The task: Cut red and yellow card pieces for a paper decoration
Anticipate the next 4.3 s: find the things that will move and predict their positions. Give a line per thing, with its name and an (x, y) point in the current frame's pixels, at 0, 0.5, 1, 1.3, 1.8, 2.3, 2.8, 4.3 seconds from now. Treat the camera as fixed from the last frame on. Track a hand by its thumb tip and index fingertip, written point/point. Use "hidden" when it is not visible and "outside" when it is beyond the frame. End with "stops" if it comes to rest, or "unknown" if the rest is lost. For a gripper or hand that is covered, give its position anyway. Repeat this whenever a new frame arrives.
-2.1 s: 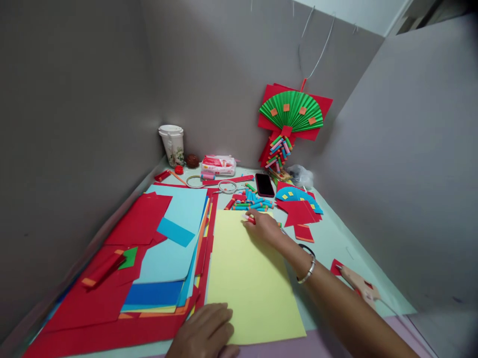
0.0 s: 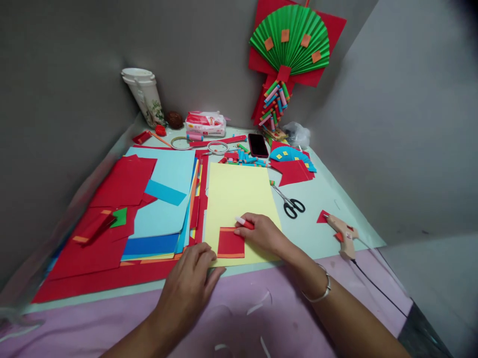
small red card with orange edge strips: (231, 243) (226, 248) (223, 249) (222, 250) (222, 249) (222, 249) (222, 249) (225, 252)
small red tube with white tip: (245, 223) (240, 227) (236, 231) (234, 232) (277, 186) (280, 190) stops
left hand: (218, 264)/(217, 259) (211, 269)/(216, 273) (210, 272)/(213, 260) (207, 272)/(212, 261) (203, 271)/(212, 266) (202, 271)/(213, 265) (205, 271)/(214, 265) (217, 275)/(221, 255)
right hand: (237, 230)/(238, 230) (232, 235)/(234, 235) (229, 235)/(231, 238) (228, 237)/(229, 237) (270, 188)/(271, 183) (241, 240)/(231, 233) (236, 264)/(228, 256) (265, 246)/(265, 224)

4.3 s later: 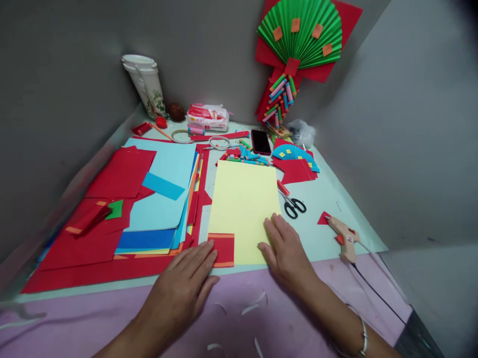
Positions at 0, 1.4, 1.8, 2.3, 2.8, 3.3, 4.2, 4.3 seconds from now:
left hand: (212, 273)/(218, 252) (207, 274)/(211, 253) (191, 254)/(200, 247) (198, 242)/(203, 239) (199, 238)/(205, 238) stops
right hand: (263, 244)/(264, 222) (232, 268)/(225, 254) (233, 268)/(224, 256) stops

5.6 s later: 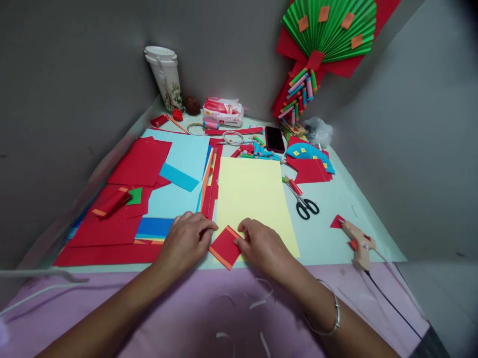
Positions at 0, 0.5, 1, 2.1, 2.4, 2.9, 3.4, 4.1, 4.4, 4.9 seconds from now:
small red card with orange edge strips: (227, 247) (226, 248) (230, 244) (226, 246) (226, 246) (230, 252) (274, 170) (281, 185) stops
right hand: (241, 241)/(240, 234) (233, 261)/(222, 229) (226, 260)/(235, 231) (223, 262)/(223, 246) (222, 261)/(222, 245) (229, 274)/(229, 268) (280, 173)/(276, 173) (311, 231)/(289, 220) (303, 256)/(290, 246) (301, 251)/(290, 252)

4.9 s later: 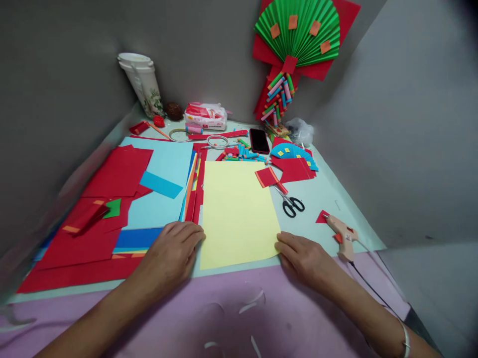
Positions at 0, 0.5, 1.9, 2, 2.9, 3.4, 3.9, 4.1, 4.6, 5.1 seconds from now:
left hand: (192, 244)/(205, 239) (199, 249)/(204, 245) (203, 243)/(195, 257) (202, 244)/(194, 257) (201, 243)/(195, 258) (201, 243)/(196, 256) (201, 243)/(198, 255) (201, 244)/(197, 254) stops
right hand: (288, 250)/(278, 252) (292, 251)/(282, 249) (281, 238)/(289, 252) (281, 237)/(291, 251) (278, 234)/(283, 244) stops

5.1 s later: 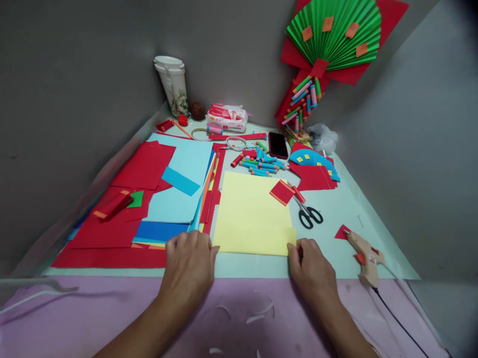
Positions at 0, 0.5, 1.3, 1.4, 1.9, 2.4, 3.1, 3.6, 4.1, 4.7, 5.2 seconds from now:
left hand: (213, 246)/(208, 254) (212, 258)/(228, 250) (226, 262)/(250, 253) (225, 261)/(250, 252) (224, 261)/(249, 251) (222, 262)/(245, 250) (195, 269)/(216, 250) (227, 273)/(243, 250) (243, 292)/(243, 248) (239, 289)/(244, 249) (236, 293)/(233, 248)
right hand: (292, 246)/(296, 255) (292, 246)/(297, 256) (293, 245)/(298, 256) (293, 245)/(298, 256) (294, 246)/(298, 256) (293, 245)/(298, 256) (294, 246)/(297, 256) (293, 245)/(297, 255) (300, 246)/(301, 243) (255, 277)/(248, 257) (300, 272)/(294, 257)

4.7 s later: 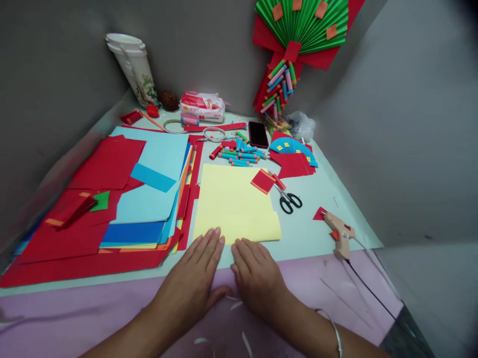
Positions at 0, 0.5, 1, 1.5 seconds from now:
left hand: (224, 282)/(226, 242) (220, 286)/(215, 243) (218, 285)/(212, 244) (236, 252)/(237, 228)
right hand: (238, 268)/(230, 250) (281, 257)/(276, 244) (238, 267)/(238, 244) (287, 215)/(288, 207)

